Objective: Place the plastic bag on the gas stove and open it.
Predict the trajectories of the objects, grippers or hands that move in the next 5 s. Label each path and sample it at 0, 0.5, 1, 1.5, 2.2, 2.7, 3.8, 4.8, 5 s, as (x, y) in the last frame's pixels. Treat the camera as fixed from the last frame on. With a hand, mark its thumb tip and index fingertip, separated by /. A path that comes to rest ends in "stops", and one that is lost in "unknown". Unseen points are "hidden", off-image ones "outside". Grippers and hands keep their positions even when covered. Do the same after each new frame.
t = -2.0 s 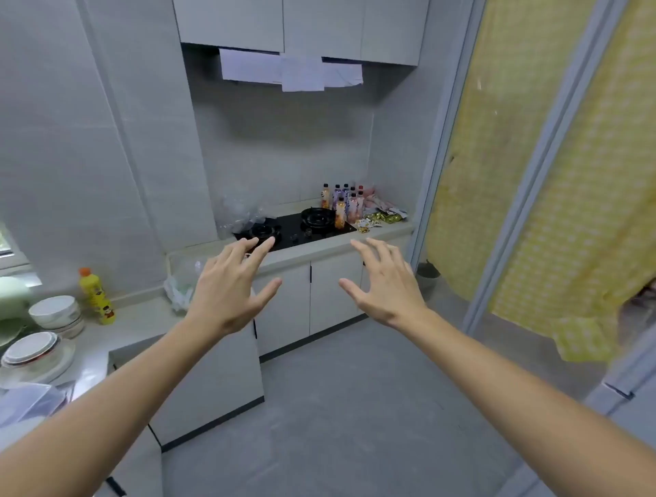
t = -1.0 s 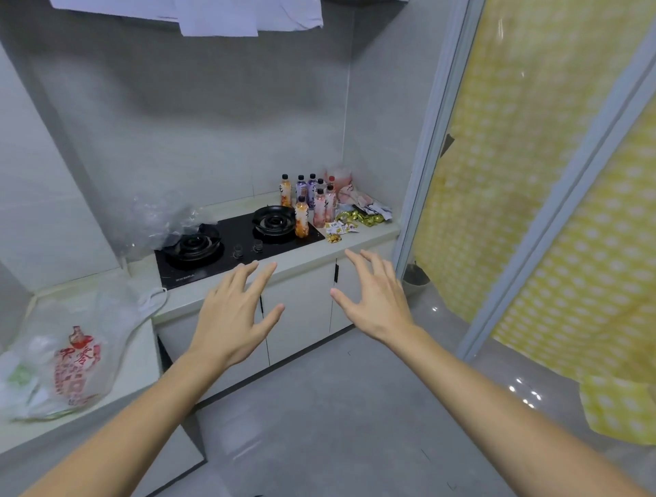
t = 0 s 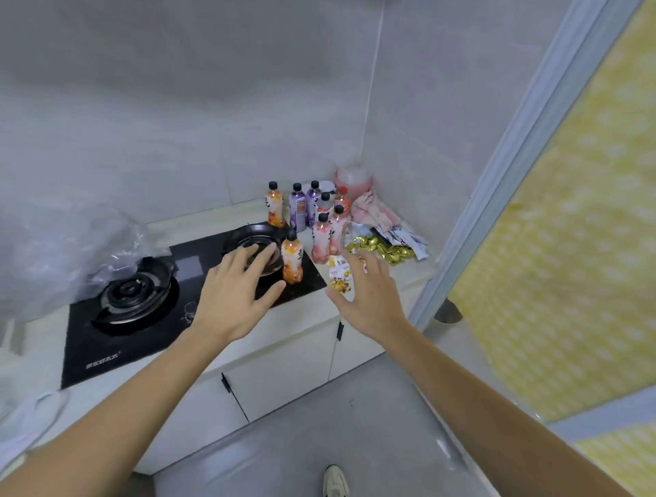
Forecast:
translucent plastic bag with red print: outside outside outside outside outside outside outside (112, 341) (193, 309)
left hand: (280, 281)/(269, 246) (170, 284)/(142, 260) outside outside outside outside outside outside (119, 258)/(100, 288)
right hand: (329, 287)/(345, 254) (217, 266)/(217, 231) (28, 375)/(19, 336) outside outside outside outside (93, 270)/(93, 277) (200, 247)/(205, 249)

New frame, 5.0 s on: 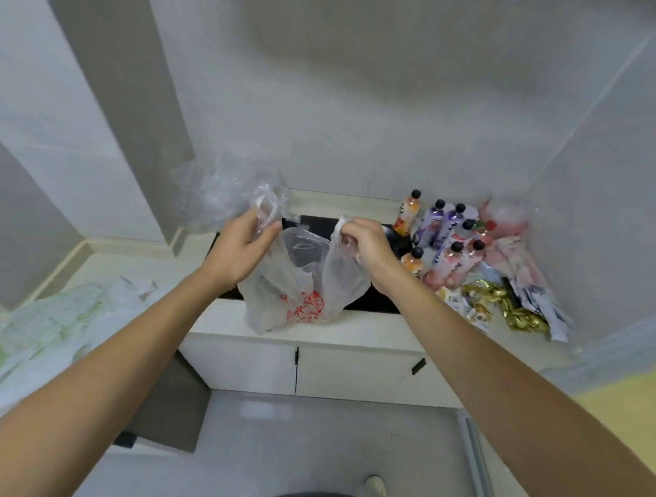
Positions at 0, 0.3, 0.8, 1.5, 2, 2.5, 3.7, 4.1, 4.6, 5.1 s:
translucent plastic bag with red print: (302, 282) (432, 295) (451, 290) (354, 201) (349, 195) (349, 205) (333, 224) (333, 226) (340, 229) (335, 235)
left hand: (278, 222)/(255, 241) (397, 232)/(372, 246) (411, 221)/(391, 217) (333, 149)/(322, 120) (313, 168)/(319, 168) (310, 178)/(313, 182) (303, 216)/(298, 208) (296, 241)/(299, 211) (299, 233)/(311, 227) (317, 245)/(310, 243)
right hand: (342, 237)/(349, 243) (454, 248)/(474, 259) (457, 235)/(472, 242) (384, 159)/(390, 159) (385, 168)/(362, 155) (375, 188)/(377, 194) (368, 211)/(371, 209) (371, 224)/(376, 211) (392, 230)/(375, 231) (379, 239)/(349, 226)

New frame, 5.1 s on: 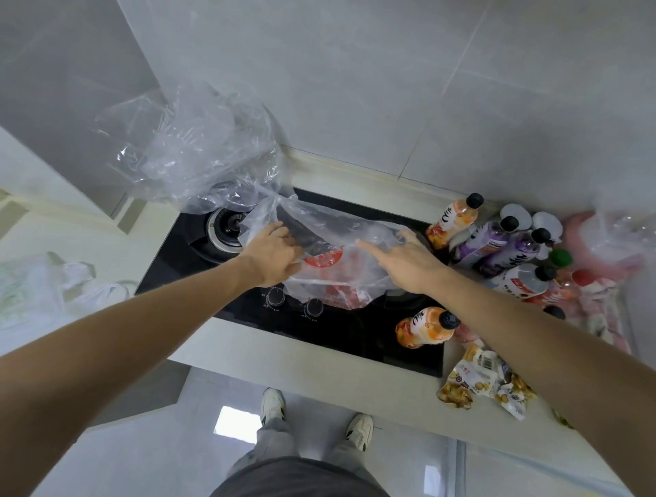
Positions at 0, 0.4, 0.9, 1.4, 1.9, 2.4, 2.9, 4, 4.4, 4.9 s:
translucent plastic bag with red print: (333, 256) (320, 259) (332, 268) (338, 270) (336, 273) (327, 276) (320, 277) (313, 346) (308, 350) (316, 355)
left hand: (304, 267)/(299, 254) (310, 277)/(314, 274) (280, 261)/(292, 253) (292, 293)/(322, 253) (287, 296)/(294, 278) (260, 289)/(262, 275) (266, 303)/(261, 272) (267, 368)/(276, 343) (254, 358)/(259, 353) (255, 389)/(286, 342)
right hand: (400, 268)/(358, 240) (359, 275)/(354, 277) (374, 267)/(373, 265) (375, 290)/(368, 247) (376, 284)/(395, 290) (384, 288)/(394, 284) (373, 296)/(389, 289) (360, 362)/(358, 351) (354, 368)/(358, 366) (358, 399)/(359, 334)

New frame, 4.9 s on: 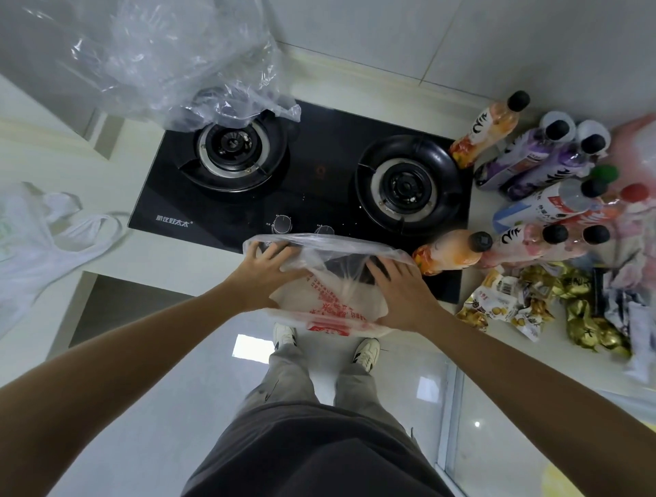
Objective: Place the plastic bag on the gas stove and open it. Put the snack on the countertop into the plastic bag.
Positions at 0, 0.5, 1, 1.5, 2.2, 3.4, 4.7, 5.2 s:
white and yellow nut packet: (480, 308) (480, 308) (480, 308) (480, 308) (480, 308) (486, 305) (340, 295) (323, 274)
white and yellow nut packet: (531, 319) (531, 319) (531, 319) (531, 319) (531, 319) (532, 329) (407, 299) (356, 277)
left hand: (267, 318)/(295, 272) (299, 290)/(305, 276) (310, 308)/(310, 260) (308, 316)/(311, 255) (335, 306)/(336, 262) (492, 330)/(479, 304) (350, 315)/(344, 310) (318, 286)/(314, 262)
right hand: (371, 325)/(373, 262) (376, 304)/(365, 273) (356, 322)/(354, 274) (362, 317)/(363, 259) (387, 301)/(382, 273) (536, 338)/(534, 326) (403, 305)/(422, 293) (361, 282)/(365, 267)

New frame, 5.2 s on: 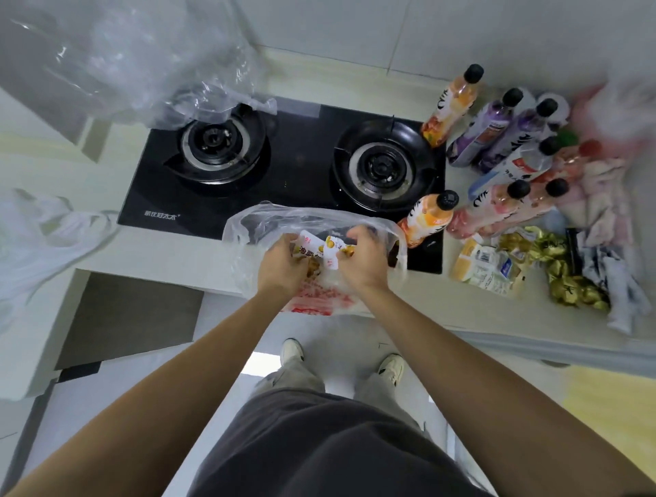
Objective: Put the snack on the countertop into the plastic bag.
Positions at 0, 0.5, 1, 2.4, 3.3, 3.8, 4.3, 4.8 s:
small snack packet with blue label: (507, 266) (507, 266) (507, 266) (480, 261) (316, 251) (316, 254) (313, 280) (313, 280)
yellow and white snack packet: hidden hidden hidden (507, 246) (355, 249) (340, 248) stops
long white snack packet: (619, 297) (619, 297) (619, 297) (619, 297) (619, 297) (619, 297) (619, 297) (628, 283)
left hand: (303, 262)/(297, 241) (374, 262)/(378, 244) (498, 288)/(494, 264) (503, 274)/(490, 256) (339, 260)/(321, 257) (327, 253)/(314, 240) (446, 273)/(436, 262) (584, 286)/(567, 275)
right hand: (344, 256)/(346, 241) (411, 266)/(412, 258) (526, 284)/(528, 270) (534, 254)/(536, 246) (363, 263)/(372, 271) (368, 253)/(366, 246) (491, 280)/(488, 275) (627, 296)/(627, 284)

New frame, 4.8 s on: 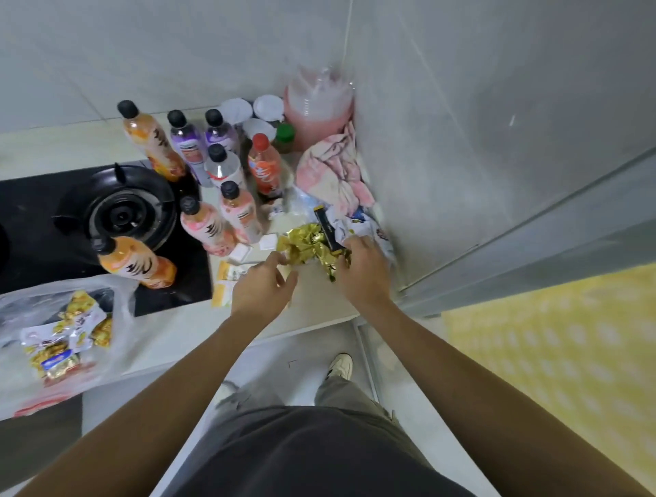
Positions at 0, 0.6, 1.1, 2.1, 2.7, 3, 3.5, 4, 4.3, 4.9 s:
black and gold snack bar: (327, 230) (322, 219) (324, 218) (107, 341) (27, 339) (17, 338) (29, 339) (29, 339) (29, 339) hidden
long white snack packet: (369, 241) (367, 225) (359, 229) (153, 317) (60, 338) (45, 338) (52, 333) stops
left hand: (295, 269)/(287, 263) (333, 226)/(315, 220) (323, 225)/(318, 220) (86, 338)/(82, 345) outside outside (56, 325)/(63, 311) (254, 282)/(251, 262) (323, 258)/(319, 241) (351, 233)/(350, 230)
right hand: (345, 260)/(346, 248) (353, 248)/(362, 228) (357, 232)/(362, 228) (136, 307)/(128, 295) (33, 335)/(31, 323) (39, 328)/(36, 315) (108, 319)/(111, 303) (303, 277)/(305, 267) (360, 252)/(363, 236) (361, 250)/(370, 232)

